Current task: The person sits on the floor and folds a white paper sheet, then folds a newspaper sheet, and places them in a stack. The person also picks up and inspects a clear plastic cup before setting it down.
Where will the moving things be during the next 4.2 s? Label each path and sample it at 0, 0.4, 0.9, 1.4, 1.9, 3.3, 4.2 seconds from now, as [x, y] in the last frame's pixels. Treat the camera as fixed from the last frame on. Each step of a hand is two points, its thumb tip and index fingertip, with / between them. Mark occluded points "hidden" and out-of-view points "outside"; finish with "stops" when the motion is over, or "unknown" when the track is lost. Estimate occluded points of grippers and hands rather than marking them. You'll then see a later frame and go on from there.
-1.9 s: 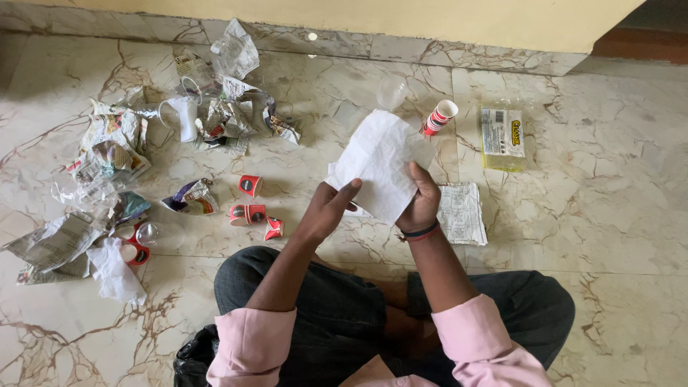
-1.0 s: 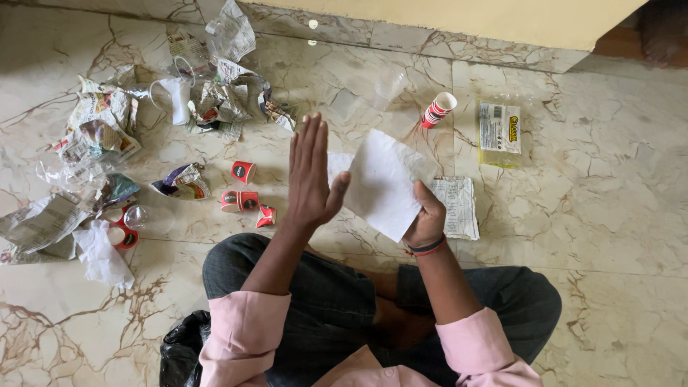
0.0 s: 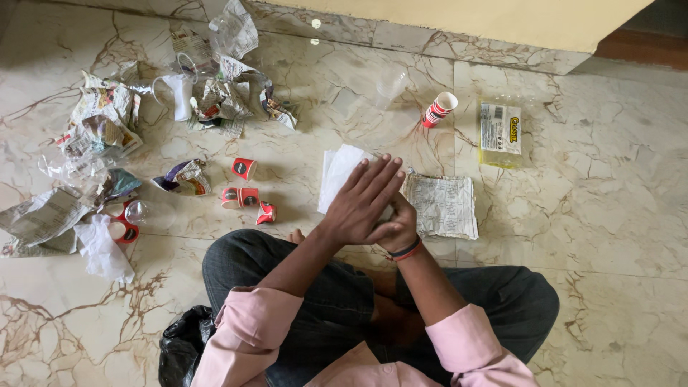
white paper sheet: [357, 181] [375, 185] [371, 190] [380, 182] [363, 181] [367, 183] [350, 189]
left hand: [402, 226]/[401, 170] [330, 152]/[343, 145] [356, 176]/[342, 177] [354, 186]/[369, 172] [345, 173]/[359, 171] [341, 174]/[362, 177] [395, 218]/[385, 163]
right hand: [393, 194]/[378, 176] [415, 182]/[390, 168] [399, 182]/[379, 178] [330, 209]/[333, 164] [416, 159]/[426, 120] [436, 163]/[400, 156] [381, 193]/[365, 174]

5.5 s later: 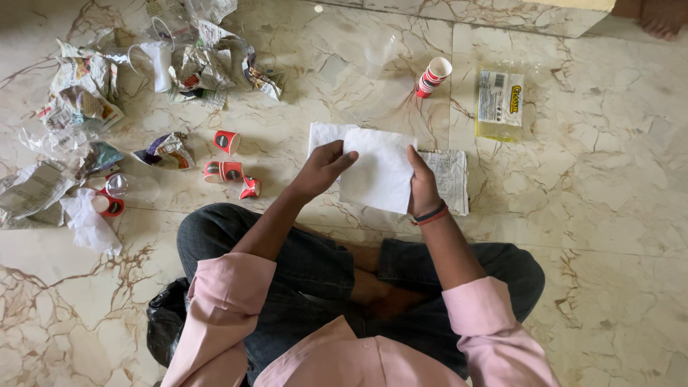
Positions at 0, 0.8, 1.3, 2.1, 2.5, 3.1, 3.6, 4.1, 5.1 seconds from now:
white paper sheet: [378, 170] [350, 150] [335, 155] [333, 152] [332, 149] [336, 159] [336, 159] [331, 155] [328, 159]
left hand: [352, 152]/[345, 164] [337, 149]/[326, 140] [335, 161]/[316, 157] [334, 164]/[313, 146] [327, 171]/[310, 143] [328, 205]/[317, 170] [338, 196]/[316, 172] [330, 157]/[307, 158] [266, 167]/[257, 145]
right hand: [411, 148]/[386, 143] [365, 153]/[365, 144] [354, 166]/[359, 148] [354, 169]/[359, 150] [348, 165]/[356, 148] [322, 171]/[322, 146] [340, 162]/[357, 134] [340, 159]/[363, 140] [339, 198]/[360, 168]

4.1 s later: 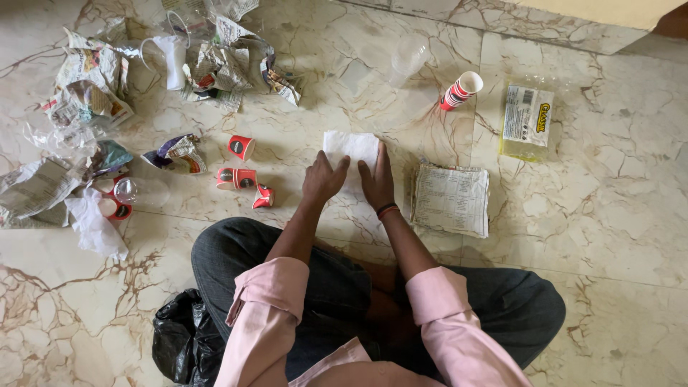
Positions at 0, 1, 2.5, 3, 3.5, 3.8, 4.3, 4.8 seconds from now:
clear plastic cup: [140, 192] [140, 192] [373, 178] [389, 198] [386, 198] [387, 199] [391, 220] [389, 221]
left hand: [349, 160]/[325, 158] [287, 168]/[278, 144] [344, 188]/[348, 144] [362, 208]/[378, 172] [363, 210]/[378, 175] [363, 206]/[373, 167] [365, 213]/[379, 175] [368, 217]/[382, 175]
right hand: [360, 162]/[384, 144] [355, 201]/[379, 172] [398, 187]/[405, 159] [408, 198]/[391, 170] [404, 207]/[391, 169] [408, 212]/[398, 166] [436, 226]/[397, 205] [455, 227]/[406, 216]

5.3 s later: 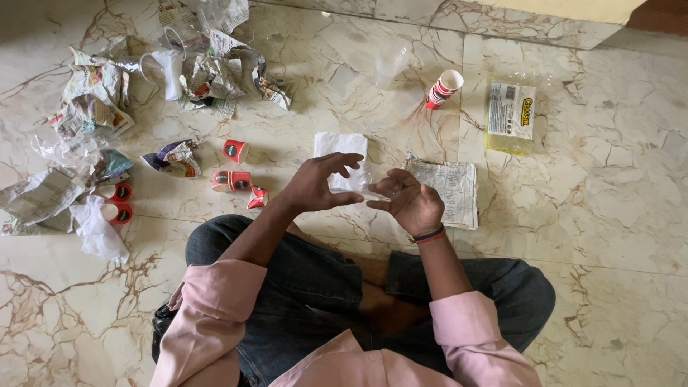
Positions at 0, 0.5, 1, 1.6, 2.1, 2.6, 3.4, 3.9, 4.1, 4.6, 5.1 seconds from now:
left hand: [359, 200]/[360, 159] [360, 188]/[356, 167] [357, 186]/[355, 170] [357, 189]/[358, 171] [353, 199]/[363, 157] [366, 196]/[358, 159] [360, 185]/[354, 164] [358, 178]/[350, 168] [357, 177]/[349, 170] [350, 174]/[353, 162] [357, 182]/[357, 167]
right hand: [427, 187]/[390, 173] [417, 186]/[386, 170] [416, 184]/[387, 163] [413, 183]/[387, 164] [420, 176]/[389, 163] [422, 180]/[392, 156] [394, 179]/[393, 161] [392, 181]/[389, 164] stops

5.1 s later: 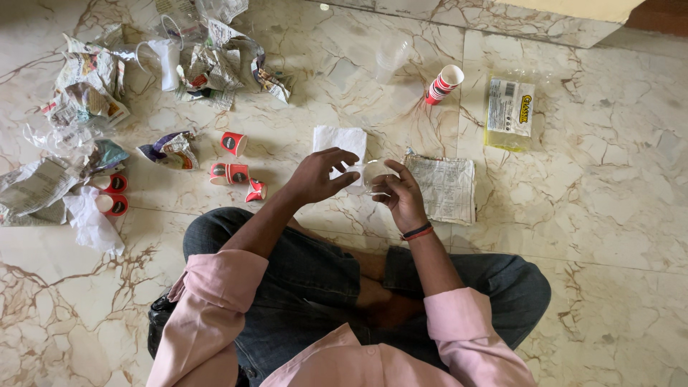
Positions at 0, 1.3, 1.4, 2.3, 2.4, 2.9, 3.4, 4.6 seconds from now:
left hand: [357, 176]/[356, 161] [360, 182]/[353, 142] [360, 189]/[358, 145] [362, 193]/[358, 153] [360, 192]/[358, 153] [360, 181]/[351, 156] [361, 178]/[351, 158] [359, 195]/[365, 157]
right hand: [390, 177]/[386, 163] [390, 177]/[388, 159] [392, 176]/[390, 160] [392, 180]/[382, 175] [390, 184]/[377, 177] [382, 195]/[372, 175] [386, 194]/[373, 171] [392, 185]/[377, 169]

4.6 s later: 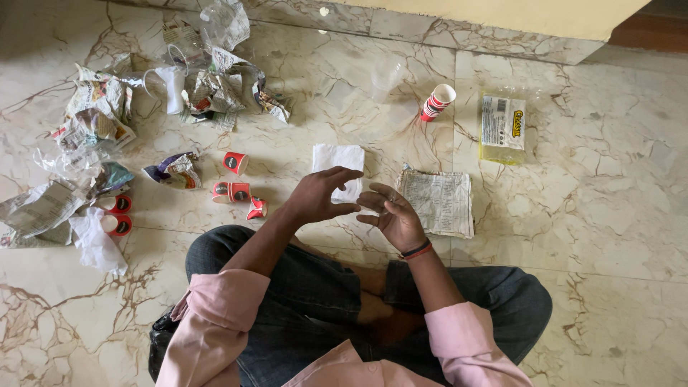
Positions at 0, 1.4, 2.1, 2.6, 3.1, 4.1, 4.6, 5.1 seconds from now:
clear plastic cup: [374, 196] [374, 199] [379, 197] [378, 202] [375, 202] [373, 193] [372, 168] [381, 78]
left hand: [357, 211]/[362, 174] [363, 210]/[361, 174] [366, 207]/[362, 171] [362, 216]/[366, 176] [360, 216]/[368, 176] [357, 205]/[359, 176] [337, 188]/[335, 161] [325, 179]/[323, 152]
right hand: [389, 201]/[373, 186] [401, 196]/[370, 186] [390, 205]/[374, 185] [403, 203]/[372, 185] [400, 206]/[371, 186] [390, 195]/[368, 183] [395, 154]/[375, 156] [386, 85]/[385, 60]

